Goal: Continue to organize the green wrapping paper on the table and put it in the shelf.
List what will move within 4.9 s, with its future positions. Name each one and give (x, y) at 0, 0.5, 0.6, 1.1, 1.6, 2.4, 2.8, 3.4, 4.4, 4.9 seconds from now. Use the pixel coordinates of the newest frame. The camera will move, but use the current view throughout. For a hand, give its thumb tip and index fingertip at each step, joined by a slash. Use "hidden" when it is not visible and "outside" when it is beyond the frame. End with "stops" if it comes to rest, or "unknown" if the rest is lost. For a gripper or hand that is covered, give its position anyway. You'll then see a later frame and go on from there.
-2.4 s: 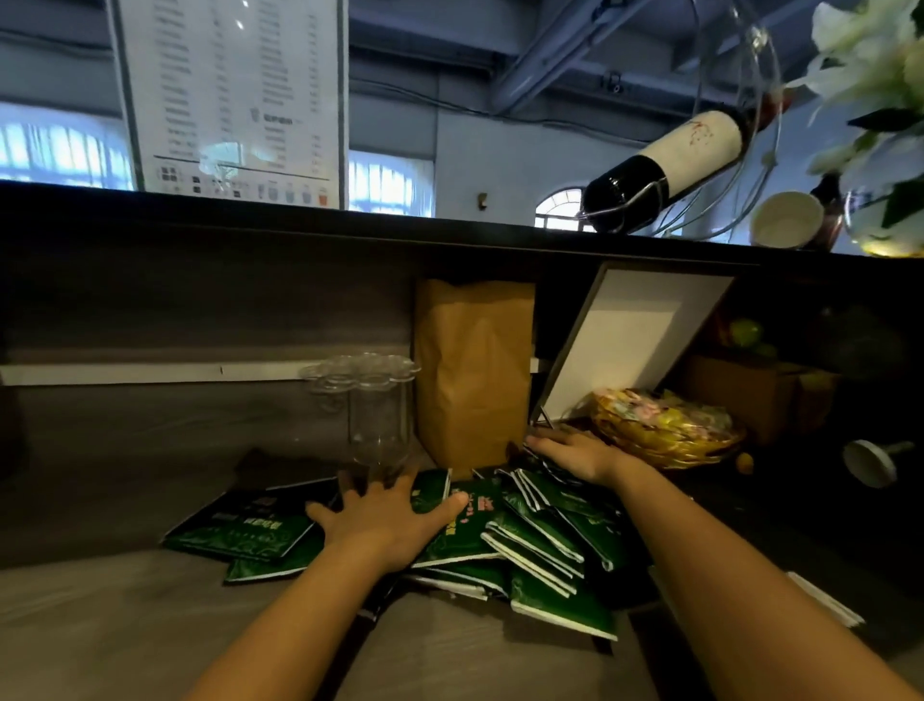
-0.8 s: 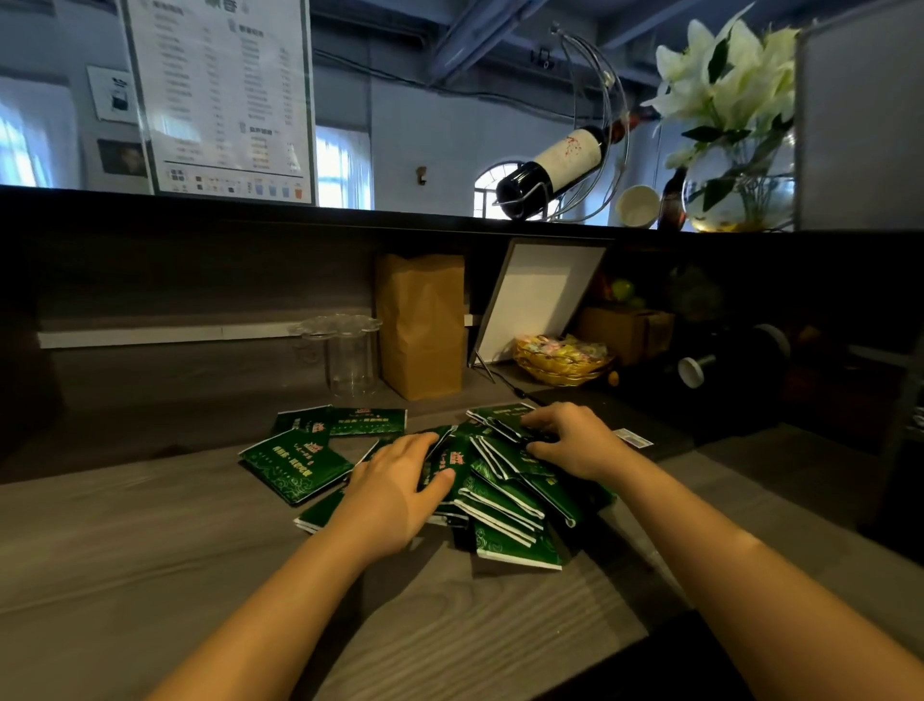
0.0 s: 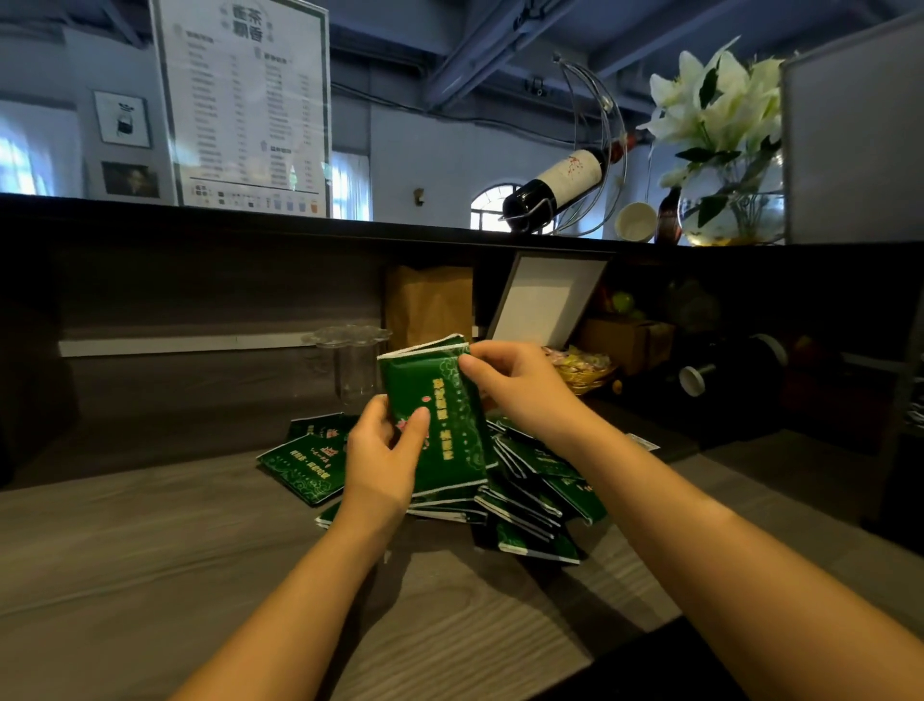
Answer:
stack of green packets: (433, 422) (411, 428) (405, 439) (410, 461) (409, 467) (413, 474) (413, 473) (431, 469) (436, 476) (421, 488)
green packet: hidden (528, 451) (529, 456) (511, 403) (504, 451) (513, 453) hidden hidden hidden hidden
green packet: hidden hidden hidden hidden (592, 534) (587, 527) (535, 485) (435, 472) (438, 477) (423, 509)
green packet: hidden hidden hidden hidden hidden hidden hidden hidden (554, 417) (443, 445)
left hand: (422, 408)/(426, 393) (393, 406)/(397, 404) (391, 416)/(395, 412) (393, 434)/(397, 436) (393, 438)/(397, 437) (399, 443)/(403, 442) (398, 446)/(403, 438) (422, 437)/(420, 425) (427, 453)/(424, 439) (405, 449)/(420, 442)
right hand: (461, 356)/(444, 370) (543, 484)/(517, 428) (531, 483)/(512, 441) (519, 367)/(509, 372) (538, 444)/(513, 433) (579, 505)/(563, 453) (549, 467)/(541, 467) (451, 459)/(469, 460) (588, 388)/(582, 387) (442, 481)/(438, 468)

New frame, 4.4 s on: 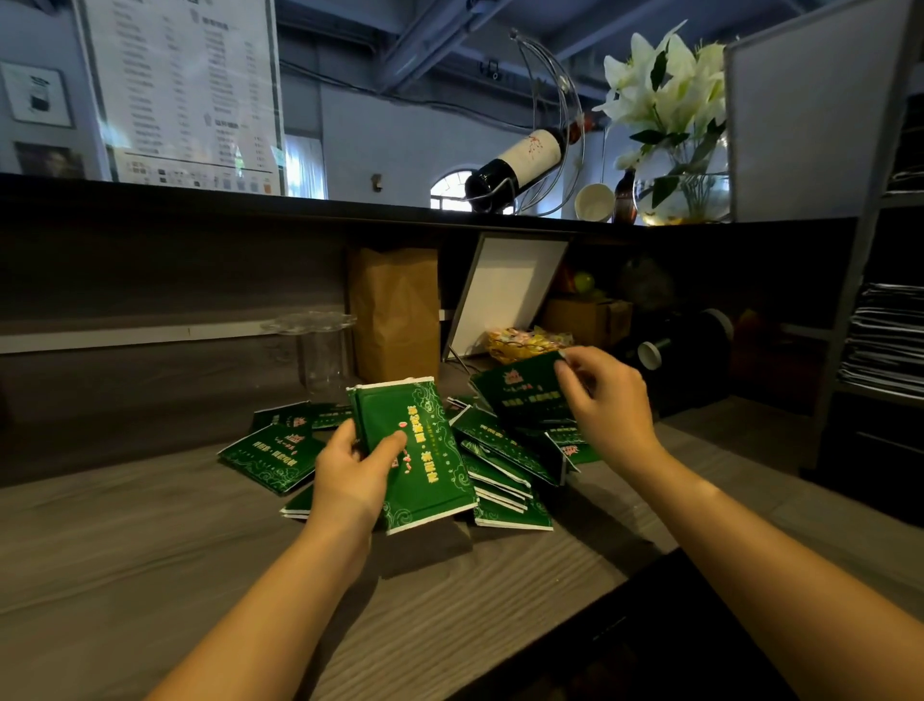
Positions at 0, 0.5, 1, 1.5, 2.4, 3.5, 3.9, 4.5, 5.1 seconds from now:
stack of green packets: (411, 454) (397, 468) (386, 455) (386, 444) (377, 450) (374, 445) (377, 447) (377, 448) (362, 454)
green packet: (414, 454) (401, 487) hidden hidden hidden hidden hidden hidden hidden
green packet: (525, 390) (419, 422) (394, 445) (387, 441) (374, 450) hidden hidden hidden hidden
green packet: (508, 441) (503, 438) (497, 435) (492, 432) (437, 412) (375, 442) (378, 444) (379, 445) (362, 452)
green packet: hidden hidden hidden hidden hidden (504, 445) (510, 448) (510, 461) (428, 375)
left hand: (401, 432)/(398, 418) (379, 430)/(394, 422) (384, 429)/(377, 423) (366, 428)/(368, 420) (369, 426)/(373, 421) (364, 414)/(355, 412) (369, 416)/(358, 416) (369, 416)/(356, 417) (339, 426)/(345, 433)
right hand: (557, 361)/(551, 360) (419, 457)/(414, 445) (436, 458)/(422, 449) (491, 450)/(495, 412) (462, 377)/(441, 365) (532, 465)/(497, 424) (516, 449)/(501, 445) (507, 422)/(498, 417) (446, 363)/(450, 367)

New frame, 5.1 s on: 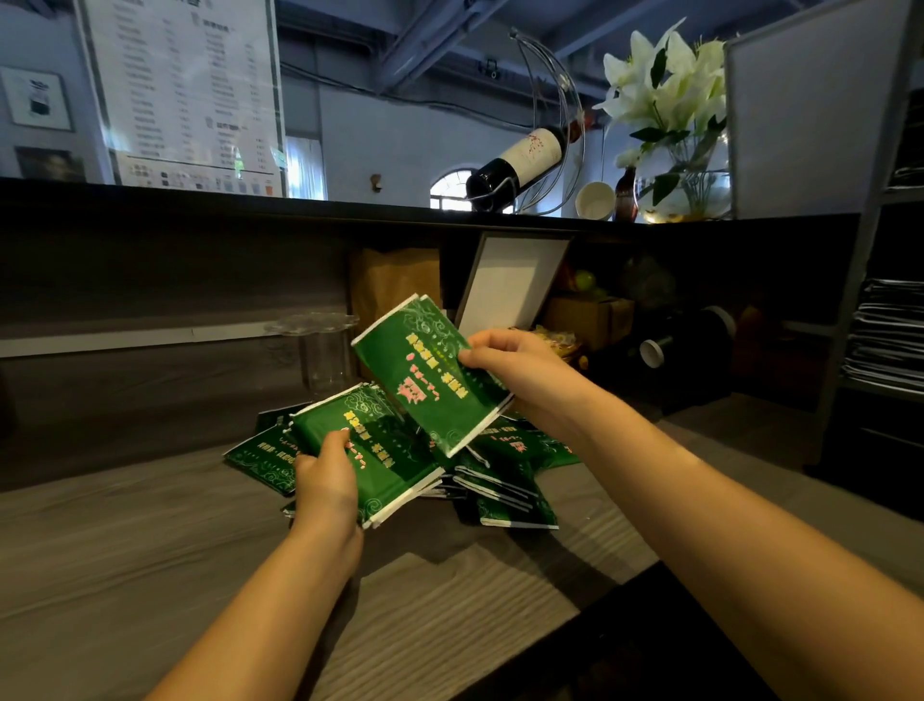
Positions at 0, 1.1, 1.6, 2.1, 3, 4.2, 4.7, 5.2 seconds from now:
stack of green packets: (367, 454) (378, 447) (388, 445) (373, 442) (376, 441) (370, 460) stops
green packet: (432, 374) (384, 449) (394, 449) (348, 435) hidden hidden hidden hidden
green packet: (498, 460) (490, 443) (503, 442) (419, 431) (379, 440) (365, 459) (365, 460) hidden
small bunch of green packets: hidden (497, 486) (497, 486) (497, 486) (495, 465) (442, 397) (445, 424) (428, 442)
left hand: (343, 426)/(349, 433) (370, 417)/(355, 411) (386, 415)/(368, 394) (368, 416)/(363, 409) (374, 410)/(354, 400) (383, 412)/(366, 429) (381, 417)/(369, 432) (387, 428)/(356, 421)
right hand: (450, 363)/(454, 366) (516, 468)/(477, 414) (507, 420)/(506, 408) (430, 423)/(452, 423) (496, 459)/(518, 441) (462, 396)/(446, 376) (461, 417)/(450, 402) (434, 451)/(438, 419)

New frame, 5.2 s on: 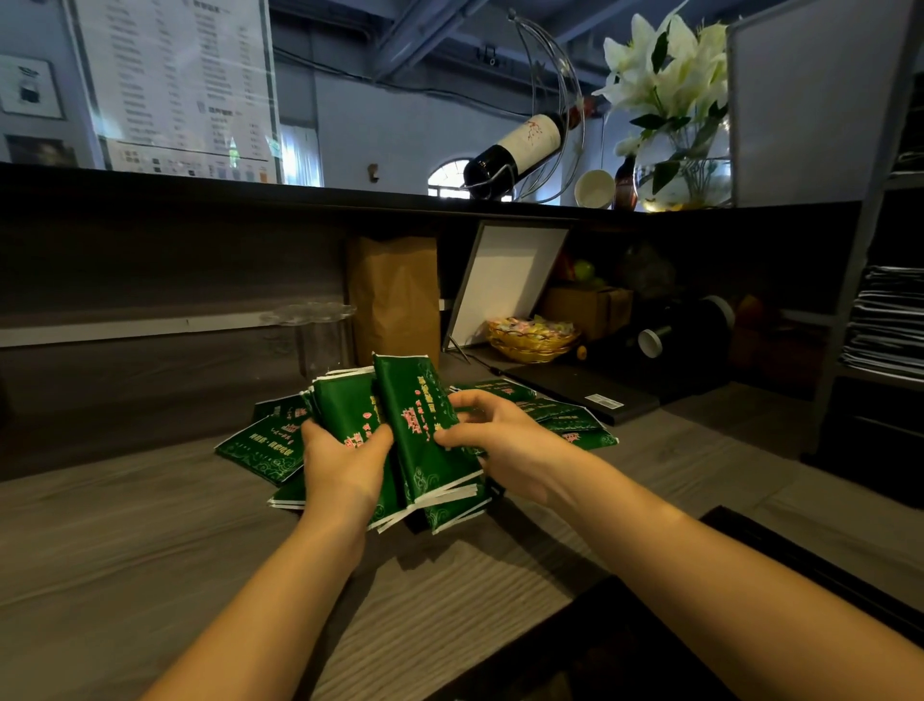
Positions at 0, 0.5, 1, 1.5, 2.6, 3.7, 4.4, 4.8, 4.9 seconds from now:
stack of green packets: (361, 448) (384, 440) (377, 435) (388, 438) (447, 457) (359, 433) (346, 433) stops
small bunch of green packets: (426, 431) (398, 436) (410, 428) (414, 427) hidden hidden hidden hidden hidden
green packet: hidden hidden hidden hidden hidden (485, 469) (512, 436) (454, 376) (438, 369)
left hand: (384, 417)/(353, 410) (397, 408)/(360, 400) (380, 405)/(357, 403) (373, 389)/(335, 400) (464, 450)/(409, 376) (358, 391)/(363, 396) (341, 389)/(343, 403) (336, 390)/(338, 412) (343, 389)/(343, 414)
right hand: (432, 440)/(436, 408) (412, 431)/(427, 391) (472, 390)/(467, 396) (457, 409)/(442, 368) (450, 426)/(470, 364) (494, 471)/(483, 425) (518, 422)/(502, 425) (472, 369)/(460, 363) (457, 367)/(450, 361)

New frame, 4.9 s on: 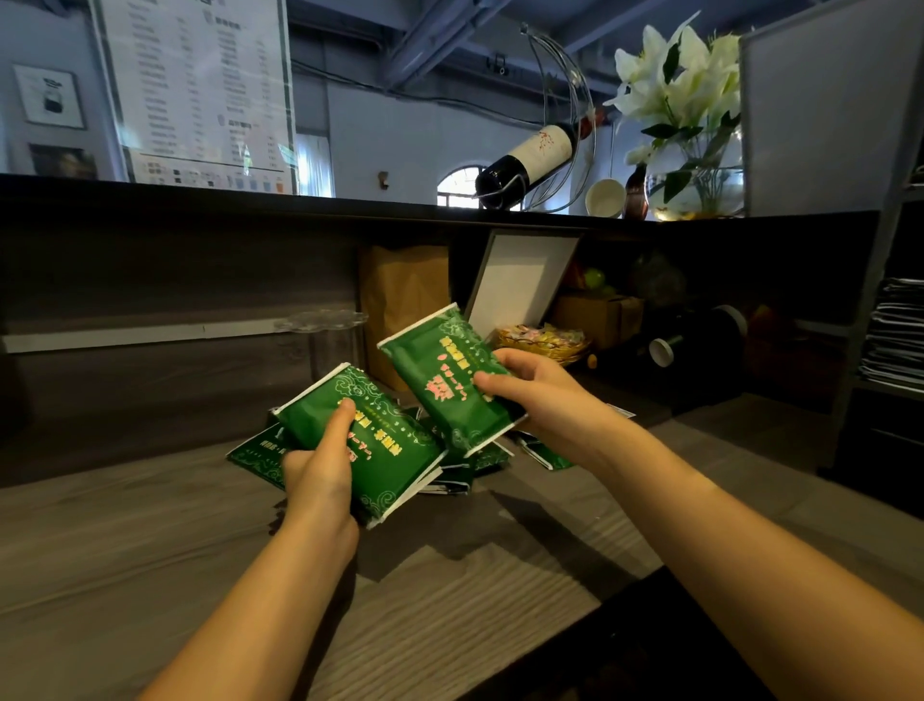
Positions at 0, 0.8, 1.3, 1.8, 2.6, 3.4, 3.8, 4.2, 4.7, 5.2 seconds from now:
stack of green packets: (360, 442) (329, 426) (299, 426) (308, 430) (328, 435) (326, 446) (365, 441) (378, 452) (398, 457) (466, 476)
green packet: (450, 379) (329, 421) (299, 421) (308, 424) hidden hidden hidden hidden hidden hidden
green packet: hidden (460, 439) (459, 459) (490, 410) (329, 431) (326, 440) (371, 438) hidden hidden hidden
green packet: hidden hidden hidden (451, 460) (450, 452) (441, 430) (504, 397) (437, 447) (450, 476) (483, 497)
left hand: (357, 398)/(357, 423) (319, 377)/(301, 404) (285, 379)/(280, 409) (296, 382)/(294, 408) (317, 389)/(294, 416) (318, 400)/(302, 425) (367, 395)/(317, 405) (408, 400)/(337, 396) (406, 416)/(359, 394) (491, 481)/(446, 410)
right hand: (470, 377)/(463, 371) (451, 403)/(438, 408) (446, 459)/(455, 431) (488, 408)/(509, 393) (443, 449)/(475, 415) (445, 433)/(453, 397) (498, 400)/(521, 329) (411, 427)/(423, 371) (425, 448)/(439, 383) (466, 444)/(471, 396)

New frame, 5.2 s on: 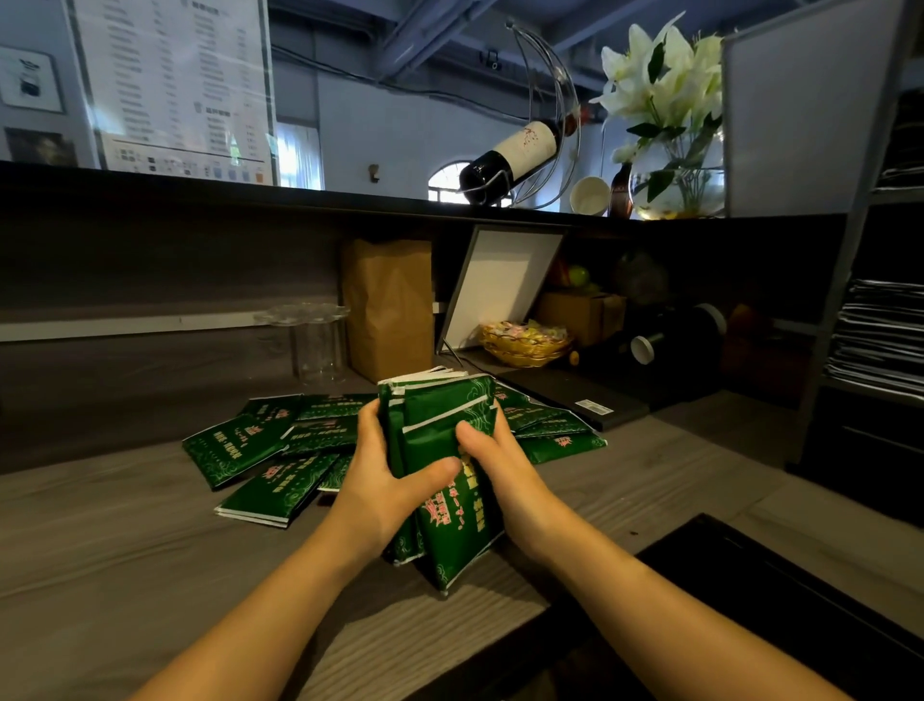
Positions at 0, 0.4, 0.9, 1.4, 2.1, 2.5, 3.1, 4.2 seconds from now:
stack of green packets: (437, 470) (461, 465) (469, 465) (479, 462) (699, 341) (917, 260) outside outside
green packet: (453, 491) (461, 484) (468, 495) (478, 487) (674, 342) (826, 225) outside hidden
left hand: (461, 475)/(419, 405) (460, 456)/(439, 398) (483, 464)/(445, 388) (488, 423)/(452, 391) (686, 322)/(672, 347) (843, 203)/(830, 266) outside outside
right hand: (438, 438)/(447, 391) (444, 442)/(477, 380) (461, 429)/(497, 360) (457, 424)/(494, 353) (708, 308)/(710, 250) (858, 423)/(884, 213) outside outside

